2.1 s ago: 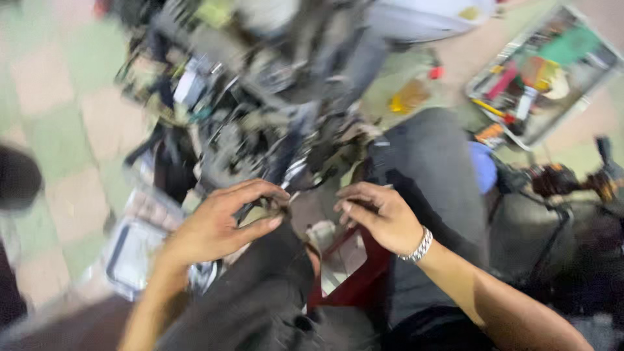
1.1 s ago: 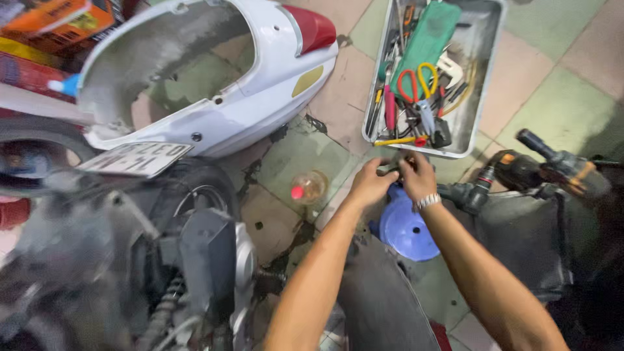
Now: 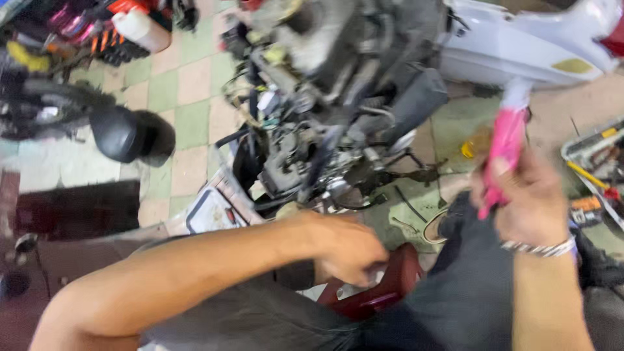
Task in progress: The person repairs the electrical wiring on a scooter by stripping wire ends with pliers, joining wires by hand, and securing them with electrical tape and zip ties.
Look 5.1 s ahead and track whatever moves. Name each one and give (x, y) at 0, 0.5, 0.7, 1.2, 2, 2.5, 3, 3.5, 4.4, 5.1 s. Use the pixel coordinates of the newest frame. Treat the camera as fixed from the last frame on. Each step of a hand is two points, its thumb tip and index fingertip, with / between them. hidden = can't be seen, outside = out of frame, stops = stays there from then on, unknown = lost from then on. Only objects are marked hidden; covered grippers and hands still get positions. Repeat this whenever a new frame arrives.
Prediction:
pink utility knife: (505, 144) (360, 225) (372, 207) (368, 150) (362, 180) (356, 191) (357, 189) (355, 192) (354, 189) (368, 184)
short black hose piece: (395, 161) (278, 163) (271, 172) (252, 197) hidden hidden hidden hidden hidden hidden
left hand: (361, 285)/(371, 266) (281, 173)/(287, 165) (300, 175)/(305, 155) (253, 210)/(258, 199) (347, 187)/(350, 183) (339, 186)/(348, 184) stops
right hand: (493, 157)/(489, 139) (362, 228)/(357, 227) (367, 213)/(368, 215) (351, 164)/(361, 159) (359, 186)/(365, 181) (353, 197)/(362, 192) (353, 196)/(364, 194) (353, 199)/(365, 195) (352, 195)/(366, 191) (359, 180)/(362, 187)

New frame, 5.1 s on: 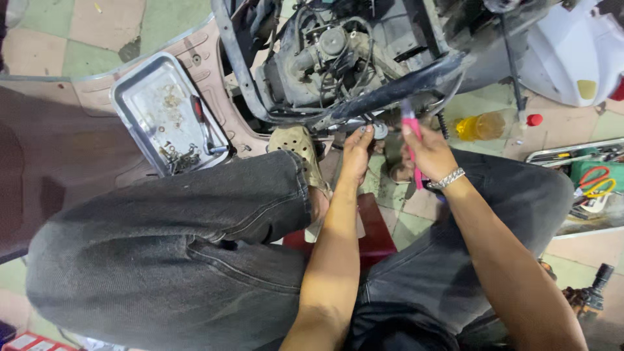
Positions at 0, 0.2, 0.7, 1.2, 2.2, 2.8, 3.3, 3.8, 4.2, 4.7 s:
pink utility knife: (412, 138) (402, 136) (409, 114) (407, 73) (408, 74) (416, 83) (406, 136) (410, 145) (401, 149) (409, 145)
round metal fuel valve: (378, 130) (380, 129) (393, 114) (396, 79) (396, 74) (390, 103) (384, 129) (382, 133) (378, 140) (378, 138)
left hand: (370, 126)/(381, 129) (370, 127)/(376, 130) (353, 101)/(349, 95) (387, 82)/(374, 79) (392, 65)/(384, 62) (389, 66)/(377, 65) (346, 128)/(350, 130) (388, 134)/(378, 128) (382, 143)/(372, 132) (385, 142)/(374, 132)
right hand: (406, 130)/(400, 138) (385, 136)/(389, 130) (388, 122)/(398, 110) (387, 93)/(392, 80) (388, 82)/(396, 64) (398, 102)/(401, 89) (382, 131)/(387, 127) (392, 143)/(394, 131) (394, 149)/(398, 147) (398, 134)/(398, 142)

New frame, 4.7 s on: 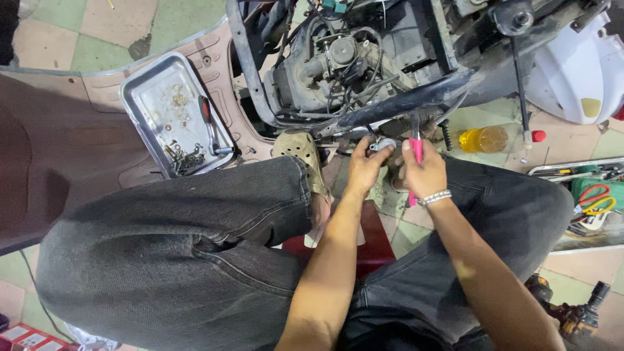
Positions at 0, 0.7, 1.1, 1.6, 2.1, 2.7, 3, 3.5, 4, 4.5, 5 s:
pink utility knife: (415, 154) (429, 147) (416, 143) (404, 147) (398, 160) (397, 161) (396, 162) (401, 161) (409, 157) (411, 156) (398, 156)
round metal fuel valve: (384, 145) (387, 146) (386, 150) (376, 152) (374, 152) (374, 152) (371, 154) (373, 154) (386, 151) stops
left hand: (391, 150)/(380, 139) (393, 147)/(385, 131) (392, 153)/(385, 141) (382, 155)/(376, 147) (389, 145)/(378, 143) (391, 147)/(384, 147) (389, 147)/(380, 147) (388, 146)/(381, 146) (374, 149)/(379, 144) (370, 142)/(375, 144) (372, 137)/(375, 139)
right hand: (405, 143)/(405, 150) (416, 139)/(425, 145) (404, 132)/(411, 139) (399, 151)/(407, 146) (393, 163)/(404, 164) (393, 166)/(404, 166) (391, 165)/(401, 167) (394, 166)/(405, 166) (397, 142)/(392, 150) (399, 141)/(399, 148) (387, 139)/(386, 147)

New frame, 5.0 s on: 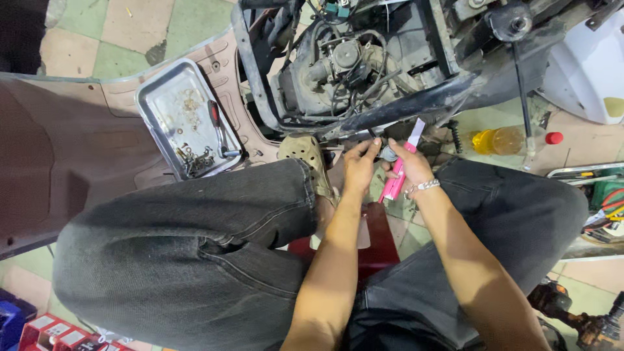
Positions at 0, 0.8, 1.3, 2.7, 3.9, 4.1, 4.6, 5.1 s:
pink utility knife: (404, 160) (427, 186) (411, 182) (539, 125) (506, 156) (500, 161) (512, 163) (508, 162)
round metal fuel valve: (389, 153) (405, 184) (393, 171) (529, 133) (481, 147) (471, 150) (486, 158) (486, 156)
left hand: (377, 140)/(381, 142) (373, 133)/(385, 142) (379, 145)/(384, 156) (395, 198)/(400, 189) (382, 179)/(378, 173) (380, 177)/(373, 172) (378, 182)/(375, 172) (379, 182)/(376, 170)
right hand: (392, 142)/(391, 150) (414, 172)/(409, 179) (405, 162)/(392, 170) (535, 121)/(527, 136) (493, 136)/(481, 145) (487, 144)/(475, 149) (495, 164)/(481, 160) (496, 146)/(488, 152)

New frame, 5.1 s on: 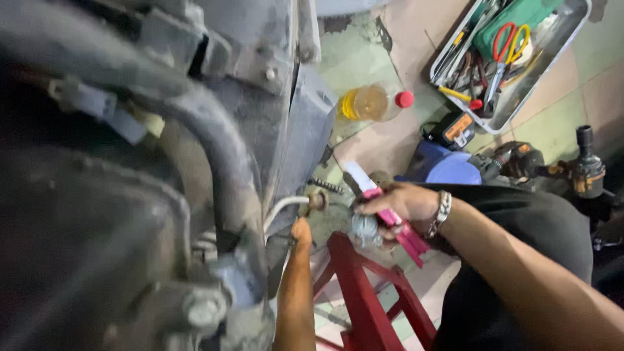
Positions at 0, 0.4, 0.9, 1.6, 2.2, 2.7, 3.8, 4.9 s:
pink utility knife: (388, 214) (374, 218) (374, 225) (369, 323) (353, 327) (354, 342) (351, 323) (345, 315)
round metal fuel valve: (365, 227) (344, 238) (349, 239) (346, 328) (335, 331) (335, 343) (336, 330) (329, 325)
black rubber hose: hidden hidden hidden outside outside outside (294, 343) (291, 312)
left hand: (313, 224)/(300, 214) (311, 210)/(301, 211) (313, 233)/(303, 222) outside outside outside outside (324, 347)/(328, 348)
right hand: (363, 207)/(362, 216) (346, 220)/(357, 223) (344, 237)/(355, 237) (338, 317)/(344, 322) (327, 314)/(336, 322) (330, 319)/(340, 331) (323, 315)/(331, 320) (318, 311)/(329, 319)

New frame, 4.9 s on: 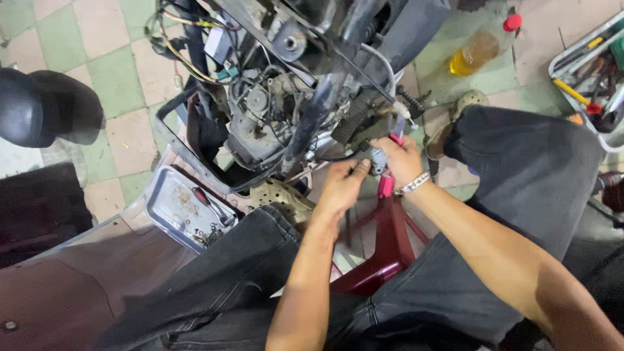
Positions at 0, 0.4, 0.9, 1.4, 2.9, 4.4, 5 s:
pink utility knife: (392, 156) (394, 158) (419, 152) (398, 150) (347, 155) (333, 150) (348, 176)
round metal fuel valve: (377, 159) (376, 157) (397, 148) (367, 136) hidden hidden (335, 133)
black rubber hose: (349, 162) (354, 163) (363, 153) (341, 156) (294, 133) hidden hidden
left hand: (368, 165)/(369, 179) (350, 177)/(348, 158) (350, 169)/(344, 153) (332, 189)/(316, 172) (249, 111)/(242, 112) (232, 88)/(232, 96) (255, 168)/(252, 162)
right hand: (374, 143)/(380, 154) (374, 141)/(381, 153) (406, 129)/(406, 134) (378, 134)/(386, 136) (326, 151)/(333, 156) (324, 124)/(329, 135) (329, 164)/(328, 176)

